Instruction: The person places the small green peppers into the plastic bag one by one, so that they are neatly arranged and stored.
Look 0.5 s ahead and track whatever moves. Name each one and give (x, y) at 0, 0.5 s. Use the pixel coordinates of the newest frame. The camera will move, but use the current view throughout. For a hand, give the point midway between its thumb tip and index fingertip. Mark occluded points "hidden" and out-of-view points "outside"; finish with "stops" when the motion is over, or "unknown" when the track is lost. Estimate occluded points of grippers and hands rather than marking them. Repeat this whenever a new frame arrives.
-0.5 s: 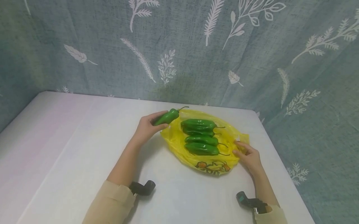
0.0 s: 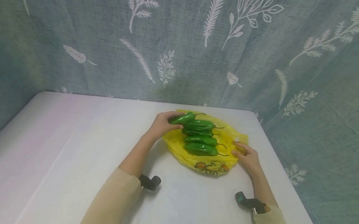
small green pepper: (183, 119) (197, 126)
left hand: (179, 120) (190, 126)

